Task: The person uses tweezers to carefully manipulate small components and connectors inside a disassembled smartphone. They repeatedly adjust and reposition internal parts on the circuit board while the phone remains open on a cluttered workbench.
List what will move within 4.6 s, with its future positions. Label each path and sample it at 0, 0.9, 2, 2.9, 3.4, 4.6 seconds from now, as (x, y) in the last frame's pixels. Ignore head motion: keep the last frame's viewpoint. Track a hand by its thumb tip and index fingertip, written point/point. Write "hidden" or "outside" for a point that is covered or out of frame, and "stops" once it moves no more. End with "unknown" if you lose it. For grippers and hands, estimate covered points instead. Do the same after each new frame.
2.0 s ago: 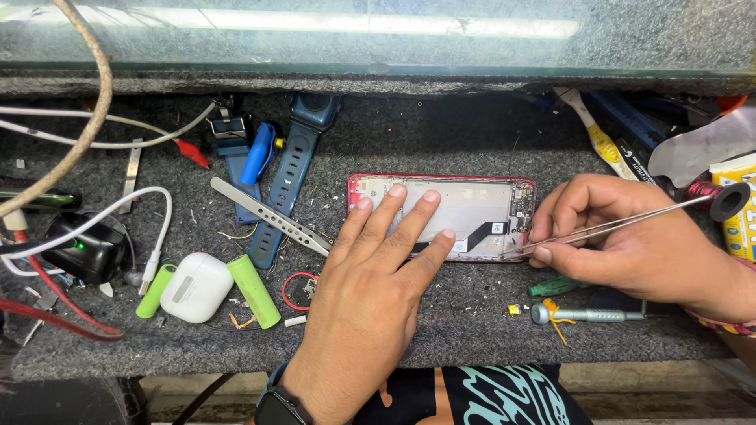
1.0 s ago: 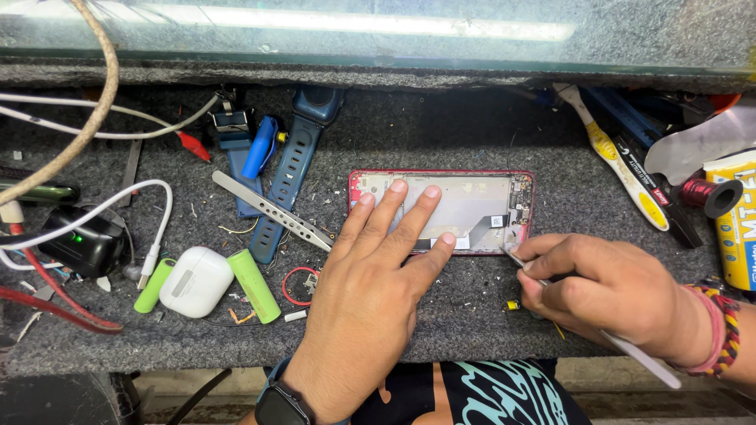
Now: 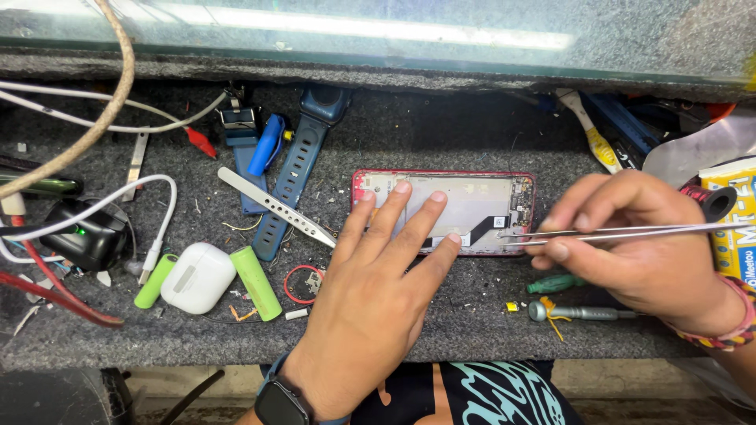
long steel tweezers: (624, 233) (598, 239) (588, 251) (430, 214) (430, 215) (428, 204)
left hand: (422, 283)/(452, 238) (408, 258)/(396, 252) (434, 328)/(346, 242) (400, 301)/(350, 247) stops
right hand: (560, 243)/(590, 222) (548, 255)/(558, 241) (533, 275)/(550, 267) (387, 225)/(406, 219) (384, 224)/(407, 223) (386, 213)/(412, 212)

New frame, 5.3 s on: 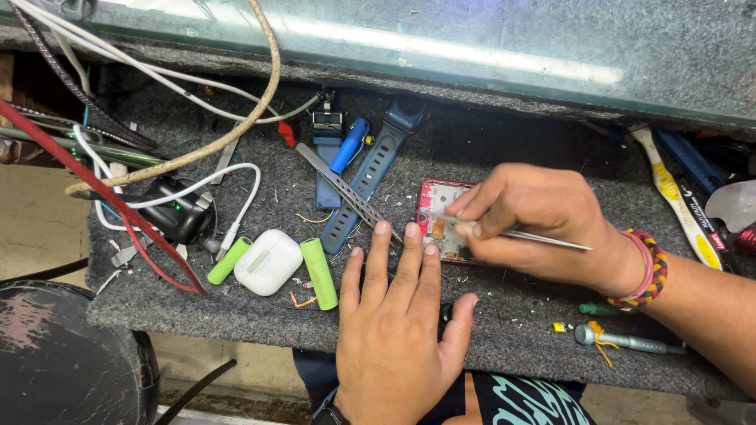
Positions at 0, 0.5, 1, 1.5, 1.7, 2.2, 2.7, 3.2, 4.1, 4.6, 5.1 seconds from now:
long steel tweezers: (510, 233) (510, 229) (506, 228) (511, 224) (513, 226) (616, 226) (565, 230) (574, 224) (591, 203) (586, 205) (572, 211)
left hand: (470, 301)/(428, 250) (470, 302)/(428, 250) (470, 303)/(431, 250) (469, 302)/(431, 249) (470, 303)/(431, 250) (474, 301)/(443, 240) (528, 313)/(486, 233) stops
right hand: (466, 243)/(484, 238) (466, 238)/(489, 234) (463, 231)/(487, 228) (468, 222)/(496, 222) (468, 223)/(496, 221) (553, 222)/(577, 223) (513, 220)/(543, 221) (522, 213)/(550, 217) (542, 199)/(562, 189) (542, 207)/(553, 197) (528, 219)/(538, 201)

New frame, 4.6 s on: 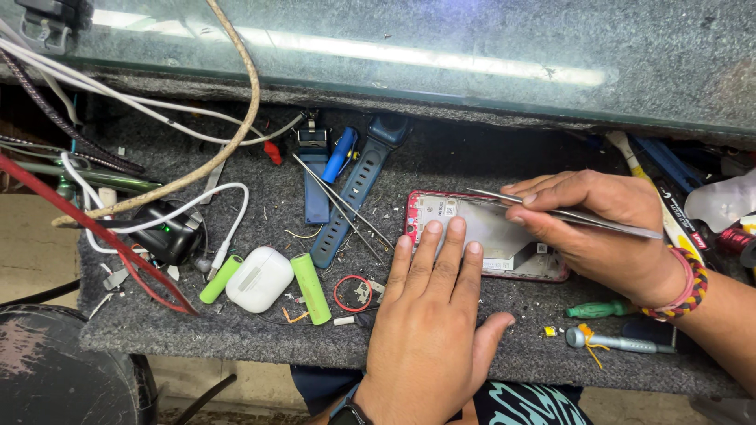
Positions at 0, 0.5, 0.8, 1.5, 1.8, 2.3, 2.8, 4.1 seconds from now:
long steel tweezers: (563, 214) (551, 220) (549, 222) (544, 225) (551, 225) (543, 233) (565, 223) (561, 220)
right hand: (522, 216)/(531, 206) (509, 228)/(517, 211) (507, 231)/(517, 216) (500, 227)/(511, 214) (503, 225)/(518, 212) (492, 230)/(509, 219) (505, 215)/(528, 207) (506, 222)/(516, 207)

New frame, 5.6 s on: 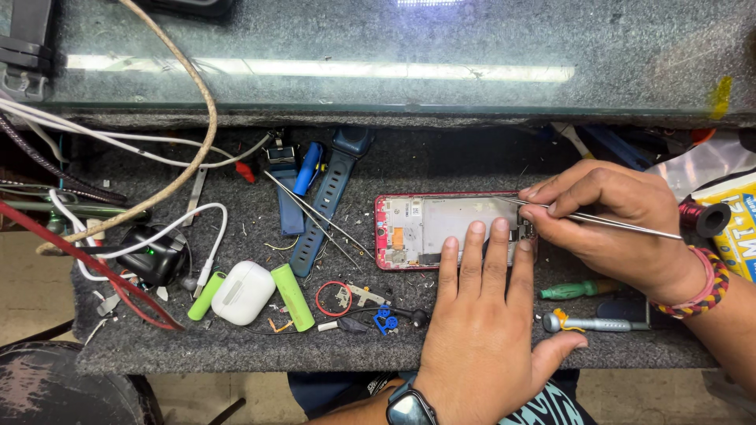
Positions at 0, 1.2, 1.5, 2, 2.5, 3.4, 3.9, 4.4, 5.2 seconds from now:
long steel tweezers: (587, 217) (528, 225) (660, 237) (628, 229) (634, 227) (618, 226) (625, 220) (689, 228) (687, 321)
left hand: (583, 346)/(518, 241) (581, 344)/(519, 242) (582, 342)/(524, 243) (581, 342)/(528, 243) (582, 341)/(529, 244) (587, 347)/(530, 245) (587, 348)/(529, 248) (580, 343)/(532, 245) (525, 285)/(534, 205)
right hand: (533, 214)/(558, 212) (486, 226)/(503, 221) (588, 221)/(622, 230) (563, 217)/(593, 225) (569, 211)/(597, 220) (552, 216)/(582, 217) (554, 211)/(578, 213) (604, 210)/(629, 200) (614, 295)/(634, 275)

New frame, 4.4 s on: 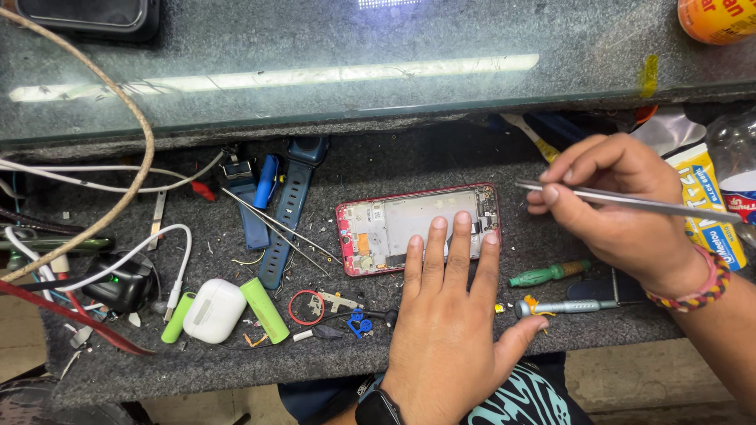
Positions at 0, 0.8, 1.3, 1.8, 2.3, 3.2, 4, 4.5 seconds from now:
long steel tweezers: (628, 202) (631, 290) (690, 266) (621, 264) (611, 249) (589, 224) stops
opened red smartphone: (418, 230) (432, 220) (441, 213) (453, 214) (453, 216) (440, 212) stops
green-handled screwdriver: (552, 273) (552, 273) (552, 273) (552, 273) (552, 273) (683, 235) (585, 187) (582, 189)
left hand: (543, 325)/(488, 235) (484, 274)/(481, 195) (483, 265)/(485, 193) (493, 255)/(497, 186) (488, 249)/(490, 192) (482, 269)/(496, 200) (477, 267)/(492, 195) (476, 268)/(491, 195)
right hand: (552, 193)/(574, 180) (575, 274)/(589, 252) (655, 284)/(672, 277) (635, 295)/(639, 264) (625, 281)/(632, 251) (676, 246)/(700, 212) (583, 186)/(591, 163) (579, 193)/(590, 170)

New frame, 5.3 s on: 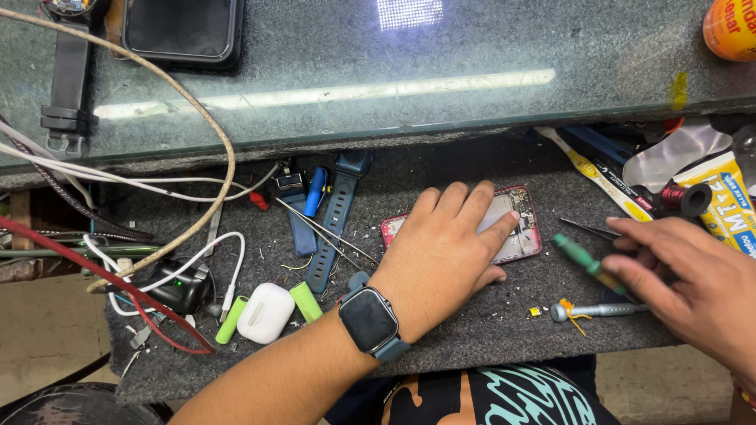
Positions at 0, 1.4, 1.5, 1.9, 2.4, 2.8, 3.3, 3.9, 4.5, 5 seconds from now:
opened red smartphone: (461, 231) (478, 241) (477, 242) stops
green-handled screwdriver: (594, 267) (574, 280) stops
left hand: (498, 282)/(511, 214) (483, 230)/(499, 188) (481, 229)/(496, 190) (474, 228)/(496, 184) (477, 233)/(493, 185) (466, 228)/(494, 187) (474, 236)/(493, 192) (465, 232)/(493, 190) (469, 231)/(493, 191) (473, 232)/(495, 190)
right hand: (609, 265)/(612, 221) (550, 227)/(574, 228) (549, 228)/(573, 229) (551, 228)/(577, 230) (554, 226)/(582, 226) (552, 223)/(583, 226) (551, 228)/(584, 233) (549, 226)/(579, 229) (543, 236)/(573, 241) (546, 225)/(576, 230)

